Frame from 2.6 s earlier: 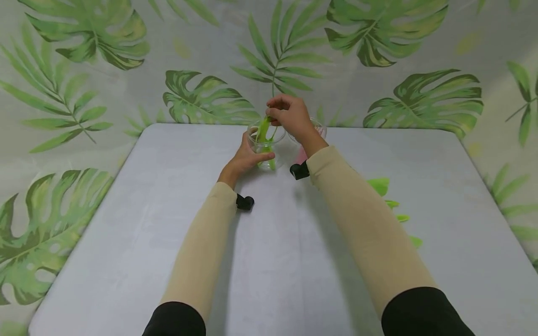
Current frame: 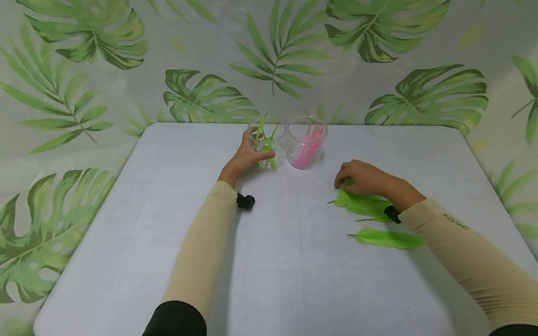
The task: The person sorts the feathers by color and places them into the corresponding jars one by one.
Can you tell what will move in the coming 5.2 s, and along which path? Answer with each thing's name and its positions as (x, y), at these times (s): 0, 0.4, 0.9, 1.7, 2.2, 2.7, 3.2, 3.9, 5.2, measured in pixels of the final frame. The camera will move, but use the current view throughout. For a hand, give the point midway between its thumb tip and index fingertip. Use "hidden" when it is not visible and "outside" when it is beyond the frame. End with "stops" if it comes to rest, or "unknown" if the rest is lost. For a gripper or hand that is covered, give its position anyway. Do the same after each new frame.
broad green feather: (350, 183) (349, 181) (372, 165) (379, 154) (373, 116) (310, 90) (269, 124) (270, 135) (270, 139)
right hand: (342, 189) (343, 188) (359, 158) (367, 136) (373, 84) (326, 57) (283, 97) (278, 109) (284, 112)

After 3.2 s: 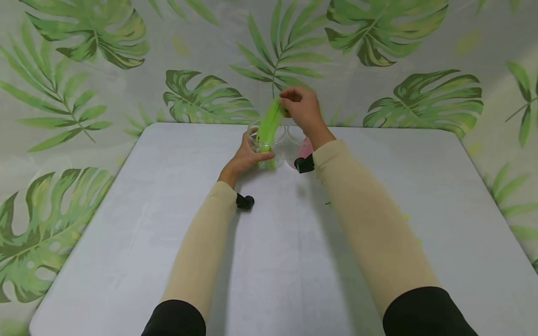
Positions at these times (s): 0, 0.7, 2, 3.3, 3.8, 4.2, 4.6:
broad green feather: (270, 125) (270, 136) stops
long green feather: (385, 239) (385, 239) (385, 239) (385, 239) (369, 232) (367, 229) (366, 225)
right hand: (283, 99) (278, 110) (285, 114) (356, 235) (357, 239) (354, 235) (355, 232)

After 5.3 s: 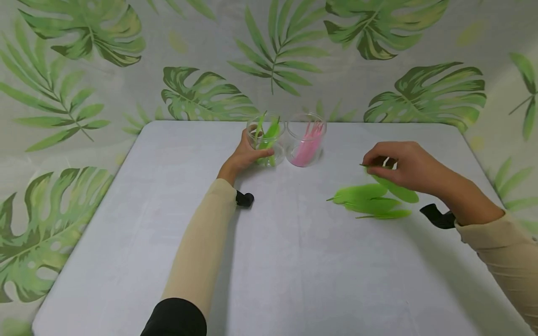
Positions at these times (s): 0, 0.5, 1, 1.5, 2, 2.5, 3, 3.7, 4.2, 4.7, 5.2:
long green feather: (394, 186) (381, 138) (353, 96) (319, 84) (295, 92) (269, 116) (267, 129) (266, 131) (266, 133) (267, 138) (267, 138)
right hand: (369, 171) (357, 108) (338, 58) (316, 43) (304, 52) (279, 84) (272, 98) (271, 102) (270, 104) (277, 99) (329, 138)

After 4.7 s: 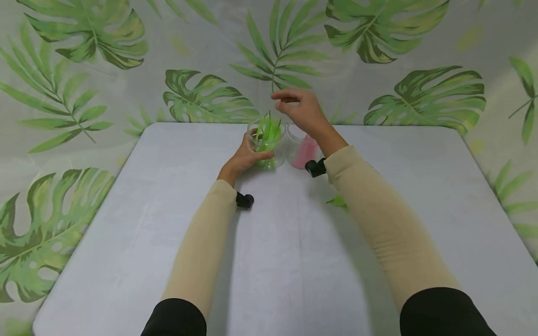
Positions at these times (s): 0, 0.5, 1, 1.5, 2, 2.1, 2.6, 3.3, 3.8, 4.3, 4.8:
broad green feather: (338, 201) (338, 201) (338, 201) (338, 201) (343, 193) (346, 189) (377, 151) (373, 143) (340, 110) (303, 98) (273, 114)
right hand: (278, 102) (330, 140) (357, 176) (338, 200) (339, 199) (340, 194) (359, 152) (355, 119) (339, 78) (313, 62) (286, 76)

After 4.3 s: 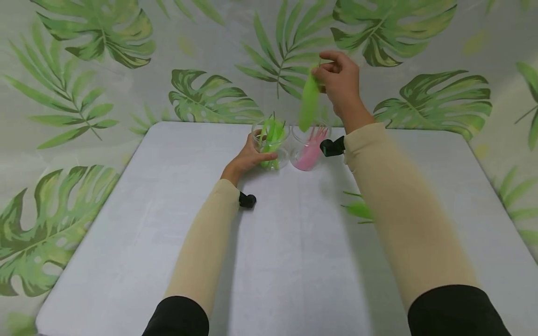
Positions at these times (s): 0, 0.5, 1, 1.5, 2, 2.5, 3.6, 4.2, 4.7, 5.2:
broad green feather: (309, 100) (279, 115) (272, 131) (271, 134) (270, 140) stops
narrow green feather: (353, 194) (353, 194) (353, 194) (353, 194) (353, 194) (353, 194) (357, 192) (357, 189) (368, 166) (391, 146)
right hand: (320, 64) (292, 78) (281, 102) (277, 105) (275, 107) (314, 119) (351, 191) (353, 189) (360, 170) (374, 131)

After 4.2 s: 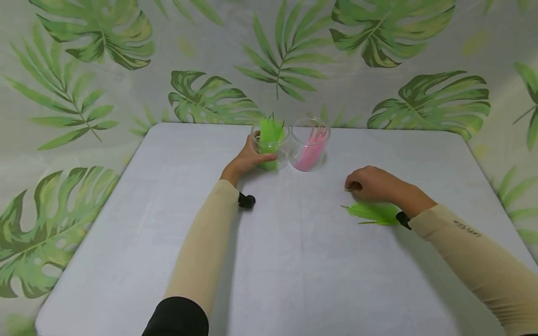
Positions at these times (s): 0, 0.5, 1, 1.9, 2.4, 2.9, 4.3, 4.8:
narrow green feather: (356, 189) (367, 166) (390, 146) (351, 91) (281, 109) (273, 129) (276, 138) (276, 138)
right hand: (353, 189) (360, 170) (373, 132) (351, 60) (291, 80) (279, 103) (293, 104) (346, 169)

